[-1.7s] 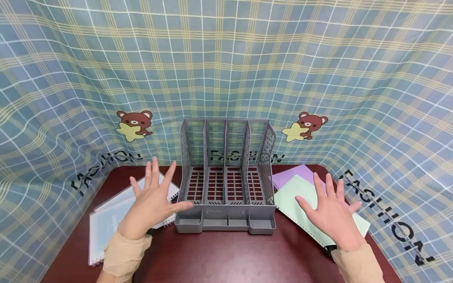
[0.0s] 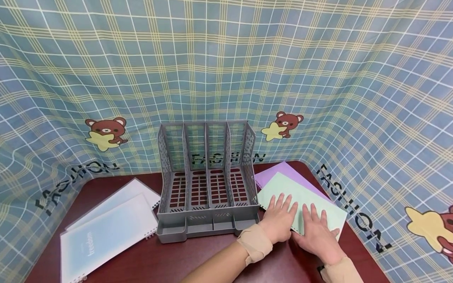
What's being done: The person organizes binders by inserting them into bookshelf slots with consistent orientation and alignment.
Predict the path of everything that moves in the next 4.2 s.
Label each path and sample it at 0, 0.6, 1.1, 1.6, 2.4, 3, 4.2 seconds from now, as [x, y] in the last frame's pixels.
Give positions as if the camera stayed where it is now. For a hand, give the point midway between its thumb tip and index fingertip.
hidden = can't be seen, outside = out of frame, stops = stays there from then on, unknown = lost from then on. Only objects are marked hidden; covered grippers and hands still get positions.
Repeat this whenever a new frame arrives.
light green binder: [299, 203] [299, 203] [301, 202] [302, 203] [302, 202] [304, 196] [298, 134]
left hand: [294, 218] [290, 217] [292, 220] [292, 220] [296, 218] [290, 183] [151, 152]
right hand: [299, 220] [299, 221] [299, 223] [300, 224] [302, 221] [316, 201] [312, 173]

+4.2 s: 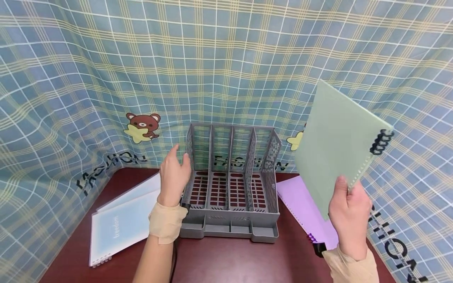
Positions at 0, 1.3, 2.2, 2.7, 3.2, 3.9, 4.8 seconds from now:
light green binder: [337, 145] [305, 141] [294, 144] [287, 150] [282, 153] [281, 155] [278, 158]
left hand: [182, 148] [191, 154] [189, 151] stops
right hand: [343, 186] [305, 174] [295, 178] [288, 179] [284, 179] [281, 180] [277, 182]

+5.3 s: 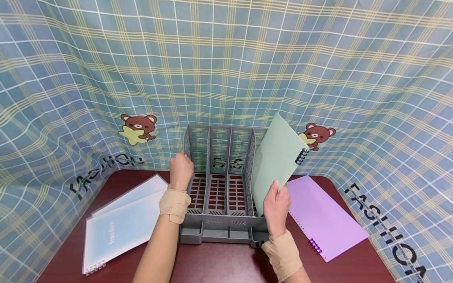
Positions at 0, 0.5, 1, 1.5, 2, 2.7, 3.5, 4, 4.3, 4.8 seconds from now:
right hand: [275, 184] [272, 185] [271, 185] [268, 188] [266, 190] [265, 192] [269, 196] [270, 196] [271, 196] [275, 192]

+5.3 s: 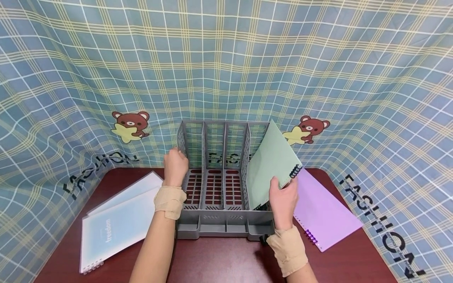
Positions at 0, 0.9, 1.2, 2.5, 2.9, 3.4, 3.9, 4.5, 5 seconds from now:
purple binder: [317, 207] [317, 207] [317, 207] [317, 207] [317, 207] [317, 207] [332, 205] stops
left hand: [182, 153] [189, 128] [238, 131] [347, 208] [332, 209] [319, 209] [312, 211] [310, 216] [310, 217]
right hand: [282, 173] [342, 181] [342, 194] [326, 213] [329, 215] [323, 220] [317, 222] [316, 225] [317, 226]

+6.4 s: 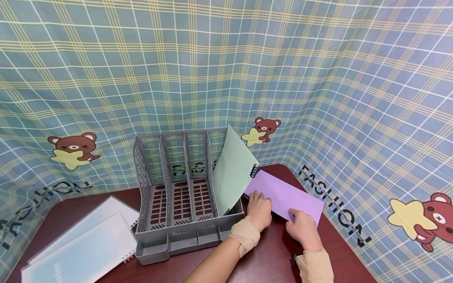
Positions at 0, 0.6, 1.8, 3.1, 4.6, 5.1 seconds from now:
purple binder: [284, 197] [285, 199] [290, 197] [281, 178] [282, 163] [276, 152]
left hand: [269, 210] [270, 210] [282, 207] [304, 198] [195, 167] [153, 161]
right hand: [290, 220] [293, 219] [287, 206] [297, 206] [304, 194] [304, 188]

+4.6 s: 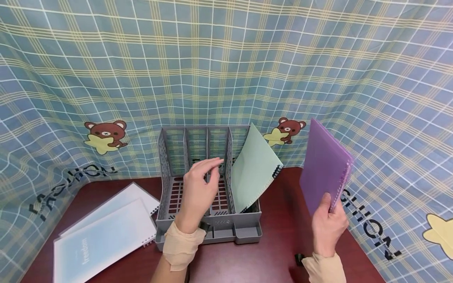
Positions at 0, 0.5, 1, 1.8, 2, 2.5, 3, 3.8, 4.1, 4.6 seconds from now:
purple binder: [325, 167] [331, 156] [346, 144] [363, 141] [366, 140] [329, 134] [282, 135] [260, 148] [258, 151] [255, 154]
left hand: [221, 163] [180, 154] [158, 153] [158, 154] [158, 156] [164, 162] stops
right hand: [328, 200] [330, 193] [335, 186] [338, 182] [337, 185] [305, 176] [274, 170] [258, 175] [257, 178] [252, 181]

